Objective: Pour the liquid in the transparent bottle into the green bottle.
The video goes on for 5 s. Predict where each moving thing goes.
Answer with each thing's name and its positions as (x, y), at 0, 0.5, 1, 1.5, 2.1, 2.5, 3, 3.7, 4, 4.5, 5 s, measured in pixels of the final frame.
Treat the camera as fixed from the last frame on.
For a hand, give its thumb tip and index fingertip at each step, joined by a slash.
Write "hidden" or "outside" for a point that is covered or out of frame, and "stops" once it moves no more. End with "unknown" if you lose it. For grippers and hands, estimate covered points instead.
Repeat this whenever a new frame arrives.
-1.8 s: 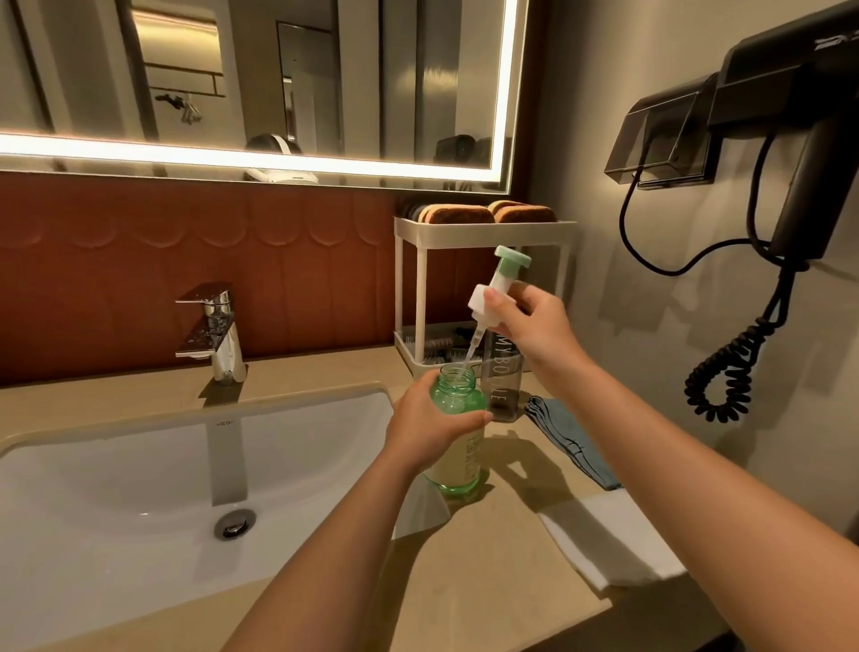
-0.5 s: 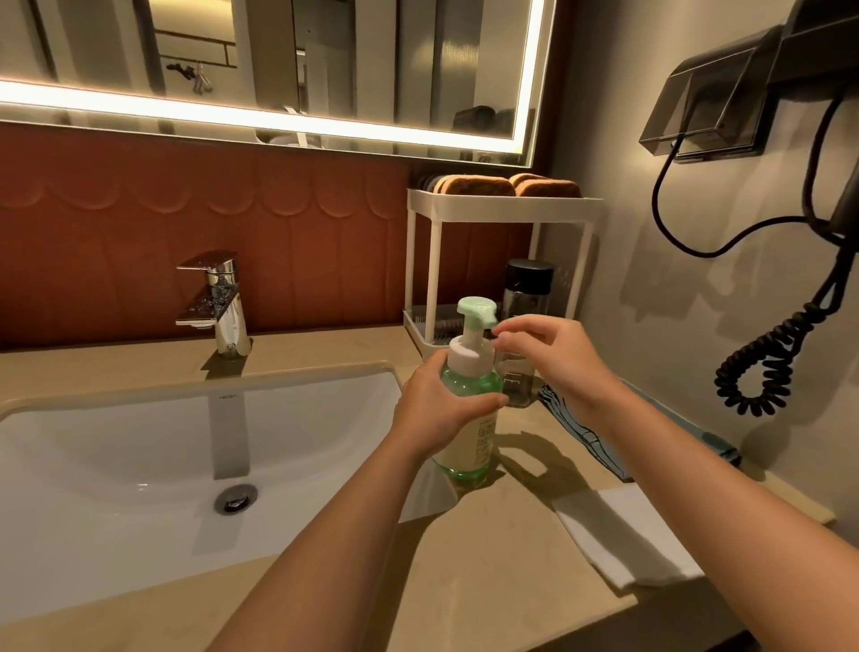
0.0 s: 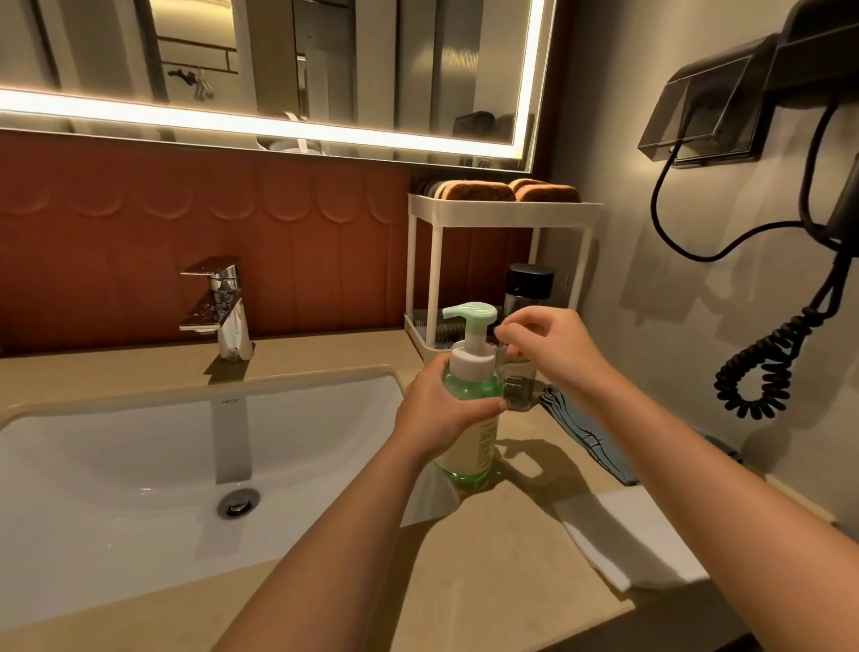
green soap bottle: (468, 429) (468, 430) (469, 431) (471, 428) (470, 429) (469, 428) (468, 430) (470, 430) (470, 431) (489, 428) (520, 412)
mint green pump head: (474, 343) (474, 340) (475, 339) (474, 339) (475, 341) (476, 339) (474, 341) (475, 339) (475, 339) (496, 338) (534, 333)
left hand: (508, 400)/(471, 352) (505, 401)/(471, 350) (504, 402)/(470, 355) (503, 402)/(472, 354) (503, 402)/(473, 354) (510, 400)/(473, 350) (502, 402)/(471, 354) (497, 403)/(475, 356) (498, 402)/(471, 356) (516, 393)/(479, 362) (508, 404)/(490, 380)
right hand: (493, 324)/(487, 325) (443, 350)/(462, 322) (437, 355)/(469, 330) (443, 360)/(461, 335) (453, 370)/(449, 343) (441, 355)/(460, 347) (449, 363)/(478, 334) (445, 360)/(461, 346) (444, 349)/(472, 355) (459, 353)/(501, 358) (499, 355)/(531, 338)

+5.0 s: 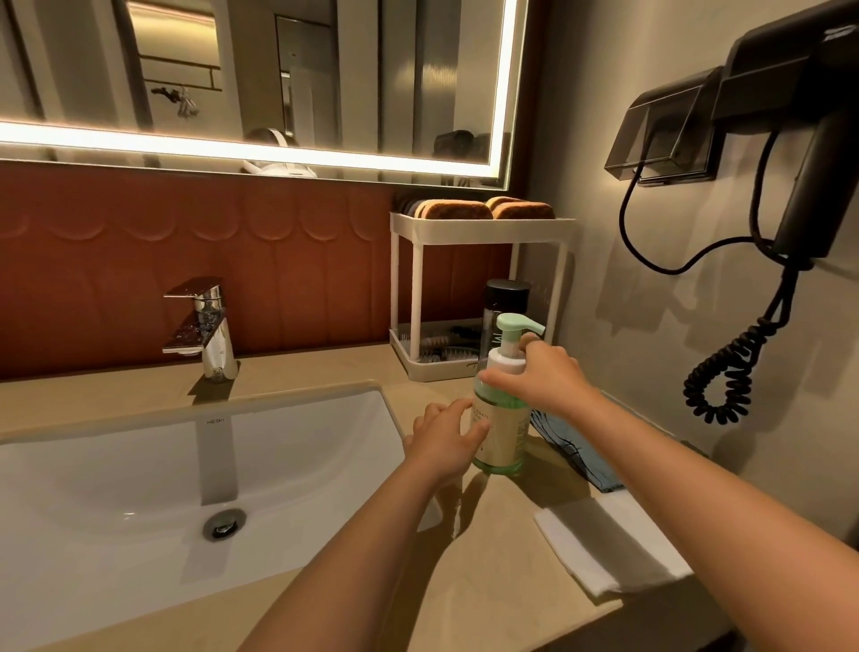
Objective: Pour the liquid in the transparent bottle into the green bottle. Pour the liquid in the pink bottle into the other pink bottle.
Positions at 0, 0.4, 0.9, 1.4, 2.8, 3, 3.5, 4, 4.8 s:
left hand: (488, 416)/(471, 393) (441, 444)/(437, 441) (203, 587)/(218, 568) outside outside outside outside outside outside
right hand: (478, 369)/(509, 351) (491, 389)/(518, 403) (259, 547)/(281, 543) outside outside outside outside outside unknown

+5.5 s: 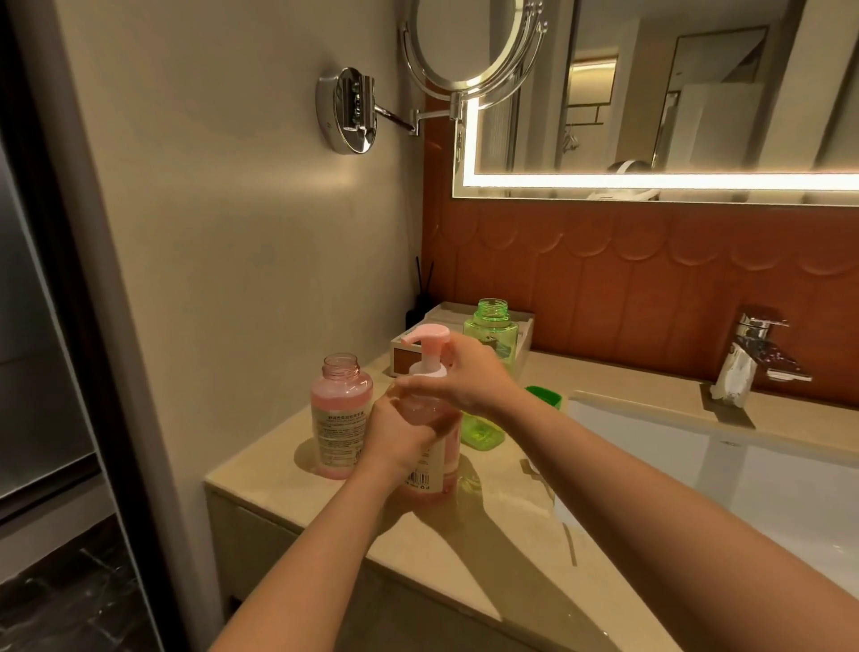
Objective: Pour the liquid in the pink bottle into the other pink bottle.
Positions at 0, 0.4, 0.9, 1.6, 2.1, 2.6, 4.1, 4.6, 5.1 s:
pink soap bottle: (428, 442) (426, 442) (425, 447) (429, 449) (429, 448) (425, 444) (449, 445) (468, 466) (468, 466)
pink pump head: (546, 447) (546, 447) (546, 447) (546, 447) (546, 447) (546, 447) (539, 440) (560, 396) (607, 351)
left hand: (454, 411)/(433, 383) (455, 405)/(434, 376) (461, 409)/(433, 375) (461, 411)/(435, 376) (459, 416)/(432, 377) (458, 415)/(431, 378) (486, 410)/(442, 378) (418, 379)/(380, 359) (377, 396)/(320, 367)
right hand: (390, 380)/(413, 346) (409, 372)/(398, 355) (447, 380)/(444, 367) (440, 389)/(432, 358) (453, 372)/(450, 361) (399, 371)/(435, 369) (519, 444)/(538, 446) (527, 373)/(539, 399) (563, 327)/(558, 343)

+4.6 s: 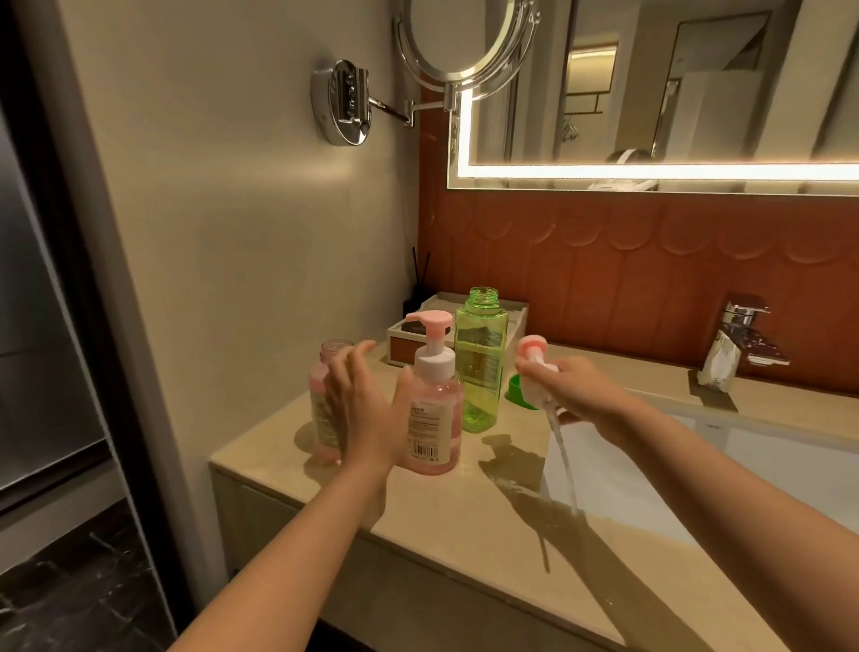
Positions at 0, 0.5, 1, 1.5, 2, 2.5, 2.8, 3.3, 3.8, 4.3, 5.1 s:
pink soap bottle: (326, 401) (341, 402) (342, 411) (381, 456) (452, 470) (483, 474) stops
pink pump head: (537, 374) (566, 330) (595, 341) (601, 345) (591, 311) (524, 322) (494, 359) (493, 360) (484, 385) stops
left hand: (410, 363)/(375, 345) (372, 380)/(318, 353) (368, 395)/(328, 368) (408, 438)/(379, 398) (479, 457)/(449, 402) (521, 424)/(490, 387) (513, 429)/(490, 393) (511, 436)/(486, 392) stops
right hand: (514, 357)/(526, 382) (547, 312)/(543, 328) (572, 325)/(575, 341) (586, 324)/(579, 343) (580, 287)/(568, 301) (495, 315)/(495, 304) (468, 351)/(466, 345) (470, 350)/(468, 346) (460, 386)/(452, 376) (466, 392)/(461, 378) (460, 383)/(465, 376)

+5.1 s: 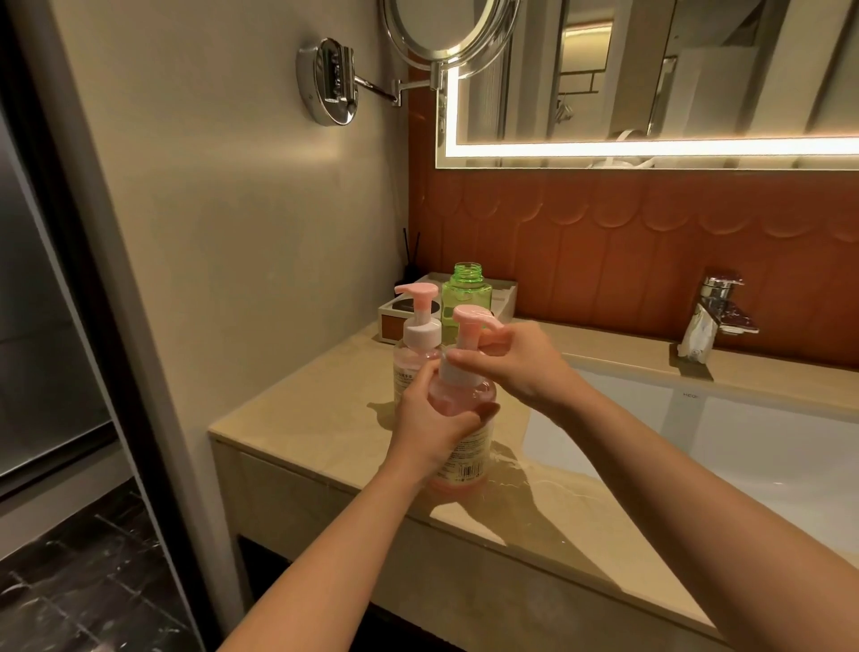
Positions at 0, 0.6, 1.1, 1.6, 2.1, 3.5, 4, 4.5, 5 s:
left hand: (493, 402)/(464, 356) (490, 403)/(463, 358) (493, 401)/(464, 359) (493, 402)/(463, 353) (492, 402)/(466, 357) (493, 404)/(460, 354) (487, 407)/(465, 356) (473, 418)/(460, 369) (485, 416)/(454, 363)
right hand: (440, 348)/(447, 344) (454, 355)/(431, 337) (487, 350)/(478, 349) (463, 365)/(453, 336) (447, 364)/(438, 334) (452, 373)/(432, 350) (431, 377)/(435, 354) (424, 358)/(466, 373) (434, 365)/(467, 368)

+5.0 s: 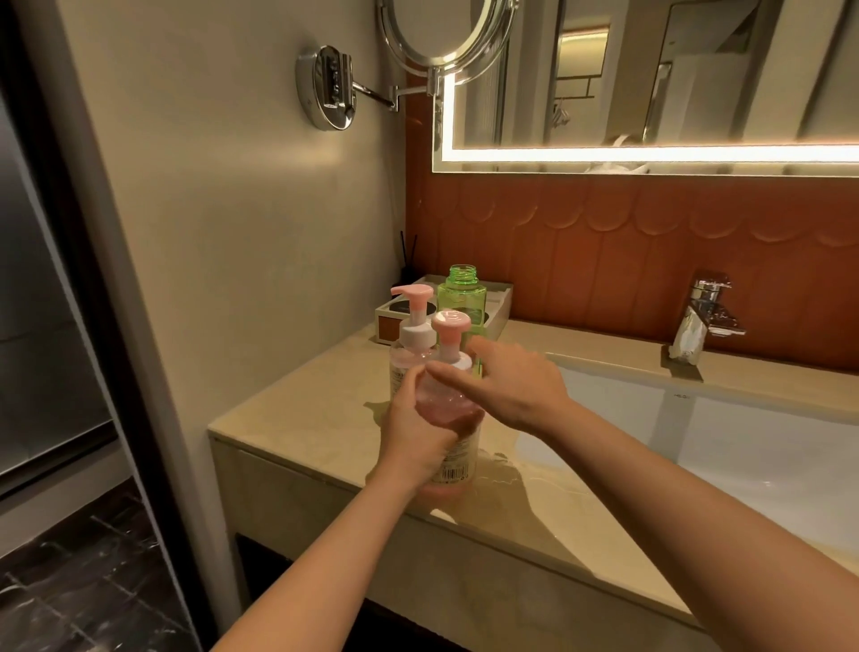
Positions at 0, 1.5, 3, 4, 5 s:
pink soap bottle: (448, 434) (369, 365) (376, 357) stops
pink pump head: (450, 350) (367, 306) stops
tall clear green bottle: (460, 298) (460, 298) (460, 298) (522, 339) (501, 363)
green bottle cap: hidden (506, 362) (586, 308) (599, 309) (495, 293)
left hand: (478, 414)/(448, 362) (395, 343)/(367, 321) (522, 278)/(471, 222) (538, 319)/(502, 290) (523, 343)/(493, 303)
right hand: (429, 364)/(461, 367) (491, 370)/(516, 342) (587, 278)/(584, 303) (573, 288)/(592, 294) (473, 298)/(465, 263)

